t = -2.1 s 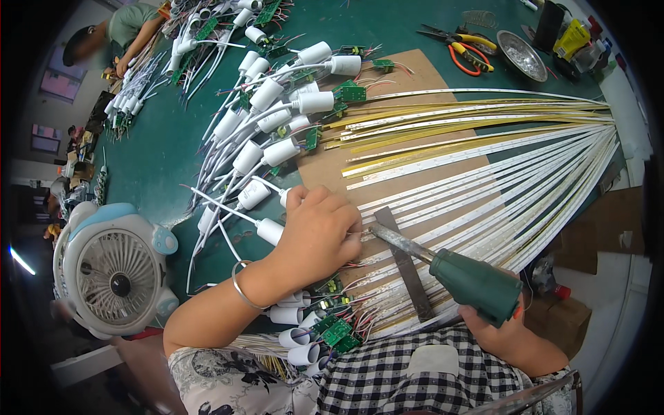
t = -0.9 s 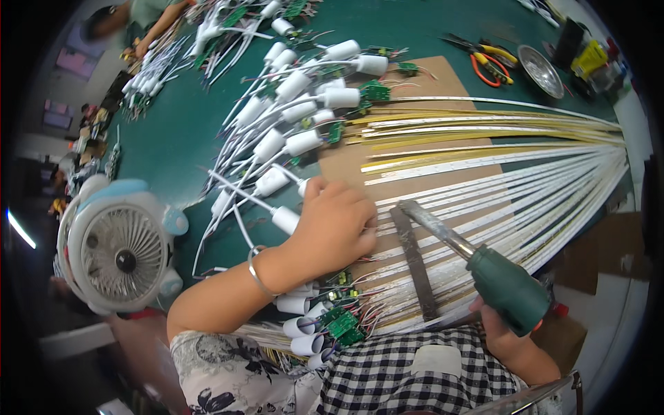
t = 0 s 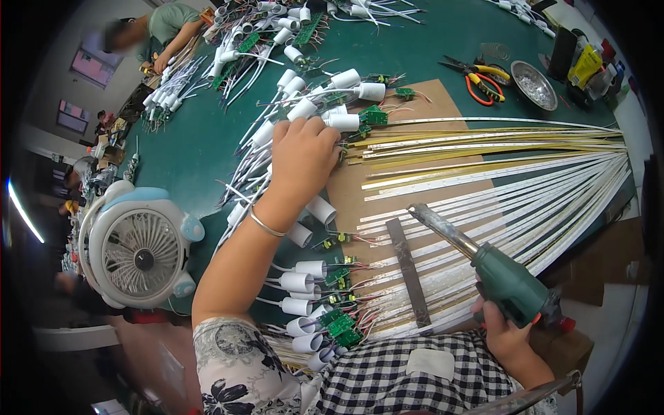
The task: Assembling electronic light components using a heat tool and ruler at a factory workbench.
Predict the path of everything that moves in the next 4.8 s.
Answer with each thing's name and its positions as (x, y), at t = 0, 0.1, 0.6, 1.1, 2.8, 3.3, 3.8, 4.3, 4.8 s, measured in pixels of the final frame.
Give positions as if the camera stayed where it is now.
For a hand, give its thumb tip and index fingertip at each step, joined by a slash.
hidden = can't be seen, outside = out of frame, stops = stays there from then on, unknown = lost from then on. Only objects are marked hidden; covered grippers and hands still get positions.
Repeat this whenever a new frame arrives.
green soldering gun: (506, 280) (505, 279) (505, 276) (506, 282) (479, 294) (471, 295) stops
left hand: (335, 148)/(334, 141) (335, 147)/(333, 142) (324, 175)/(323, 170) (362, 265)/(362, 260) (359, 248)/(358, 245) (359, 252)/(357, 248) unknown
right hand: (486, 304)/(485, 278) (486, 303)/(483, 278) (483, 301)/(485, 272) (481, 308)/(487, 275) (463, 311)/(464, 291) (452, 321)/(458, 296) stops

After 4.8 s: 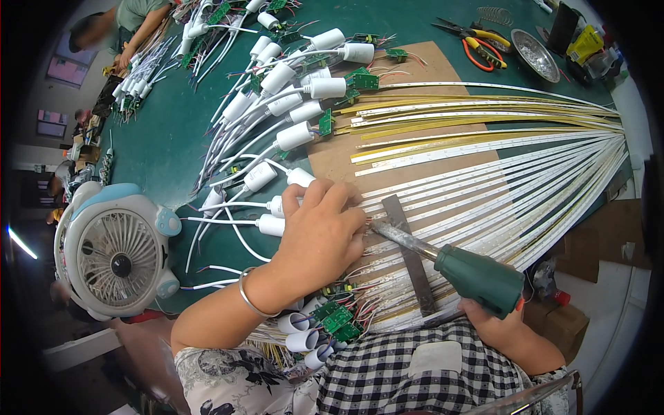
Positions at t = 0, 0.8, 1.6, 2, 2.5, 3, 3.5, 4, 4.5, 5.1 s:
green soldering gun: (476, 277) (476, 275) (502, 270) (501, 267) (504, 265) (514, 257) (513, 259) (496, 282) (489, 282) (476, 279)
left hand: (353, 237)/(353, 230) (352, 238)/(353, 231) (351, 235)/(351, 232) (351, 234)/(351, 231) (343, 241)/(350, 231) (349, 244)/(357, 236) (355, 244)/(362, 240) (357, 233)/(357, 230) (353, 231)/(350, 230) (353, 233)/(349, 233)
right hand: (455, 308)/(468, 277) (456, 306)/(462, 283) (480, 296)/(483, 262) (475, 296)/(480, 266) (476, 294)/(480, 268) (492, 285)/(493, 249) (492, 287)/(493, 249) (477, 302)/(477, 276) (463, 312)/(476, 276) (455, 308)/(463, 282)

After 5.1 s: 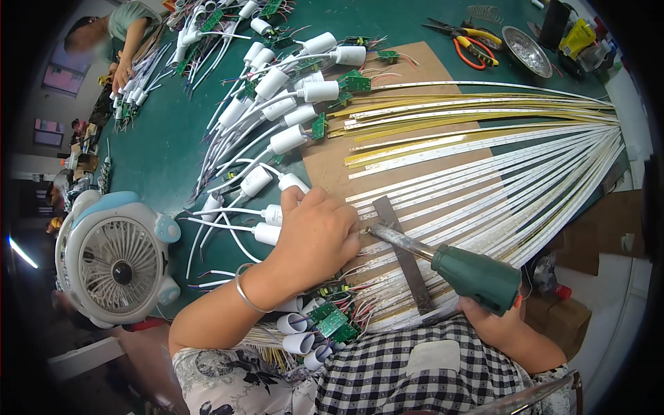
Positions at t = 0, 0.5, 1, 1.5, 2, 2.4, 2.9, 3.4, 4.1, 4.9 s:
green soldering gun: (473, 276) (470, 274) (489, 273) (519, 246) (517, 234) (517, 233) (516, 232) (503, 264) (476, 276) (475, 275)
right hand: (453, 306)/(460, 280) (452, 305)/(457, 282) (469, 298)/(472, 266) (500, 275)/(499, 239) (502, 265)/(497, 233) (502, 262)/(497, 231) (503, 259)/(495, 232) (482, 291)/(478, 257) (455, 304)/(466, 268) (453, 301)/(459, 274)

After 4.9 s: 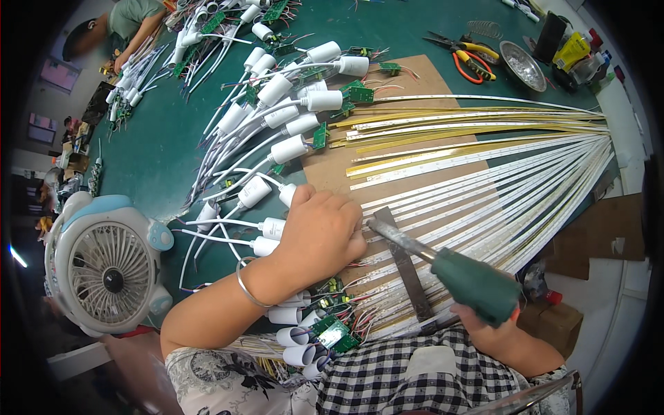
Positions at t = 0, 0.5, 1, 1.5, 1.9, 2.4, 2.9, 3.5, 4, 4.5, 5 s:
green soldering gun: (473, 283) (504, 269) (507, 262) (512, 256) (534, 236) (534, 235) (527, 231) (523, 228) (514, 232) (506, 237) (488, 254)
white lamp socket with cable and circuit board: (288, 149) (288, 149) (288, 149) (288, 149) (288, 149) (269, 172) (254, 193) hidden hidden (255, 189) (255, 189)
left hand: (351, 230)/(348, 228) (348, 233)/(346, 231) (347, 234)/(345, 234) (338, 228)/(338, 222) (264, 168)/(261, 161) (302, 150)/(302, 134) (233, 182)/(241, 167) (273, 154)/(264, 149) (314, 213)/(308, 211) (335, 232)/(332, 227) (335, 223)/(333, 219)
right hand: (452, 309)/(458, 282) (478, 299)/(476, 264) (485, 291)/(483, 254) (491, 284)/(491, 248) (515, 267)/(512, 233) (514, 266)/(513, 232) (512, 259)/(509, 226) (508, 259)/(503, 227) (497, 264)/(496, 231) (486, 271)/(487, 236) (468, 287)/(468, 251)

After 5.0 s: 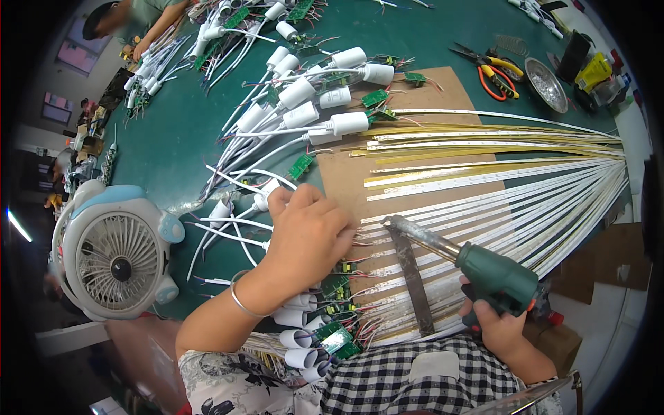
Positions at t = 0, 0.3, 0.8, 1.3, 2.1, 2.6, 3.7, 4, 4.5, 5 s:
green soldering gun: (495, 275) (485, 275) (479, 275) (472, 270) (474, 273) (471, 273) (515, 251) (628, 179) (599, 158) (574, 211)
left hand: (348, 232)/(346, 227) (339, 233)/(342, 231) (342, 239)/(344, 235) (346, 237)/(348, 230) (346, 236)/(346, 232) (347, 236)/(345, 232) (341, 235)/(342, 231) (338, 231)/(340, 227) (333, 231)/(336, 228) (345, 236)/(350, 230)
right hand: (471, 305)/(475, 270) (461, 304)/(467, 276) (455, 307)/(462, 274) (458, 296)/(455, 275) (459, 299)/(456, 278) (458, 299)/(457, 277) (491, 280)/(494, 251) (614, 189)/(609, 171) (587, 173)/(580, 158) (560, 239)/(560, 207)

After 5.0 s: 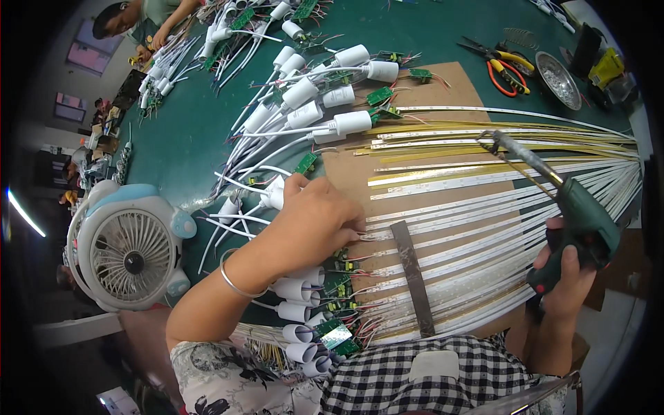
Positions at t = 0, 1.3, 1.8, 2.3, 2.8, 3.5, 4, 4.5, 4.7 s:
green soldering gun: (585, 216) (475, 271) (520, 228) (483, 273) (478, 273) (474, 272) (497, 262) stops
right hand: (569, 245)/(571, 211) (457, 306)/(458, 277) (504, 265)/(497, 229) (464, 304)/(465, 268) (462, 305)/(459, 274) (454, 306)/(456, 286) (478, 295)/(479, 256) stops

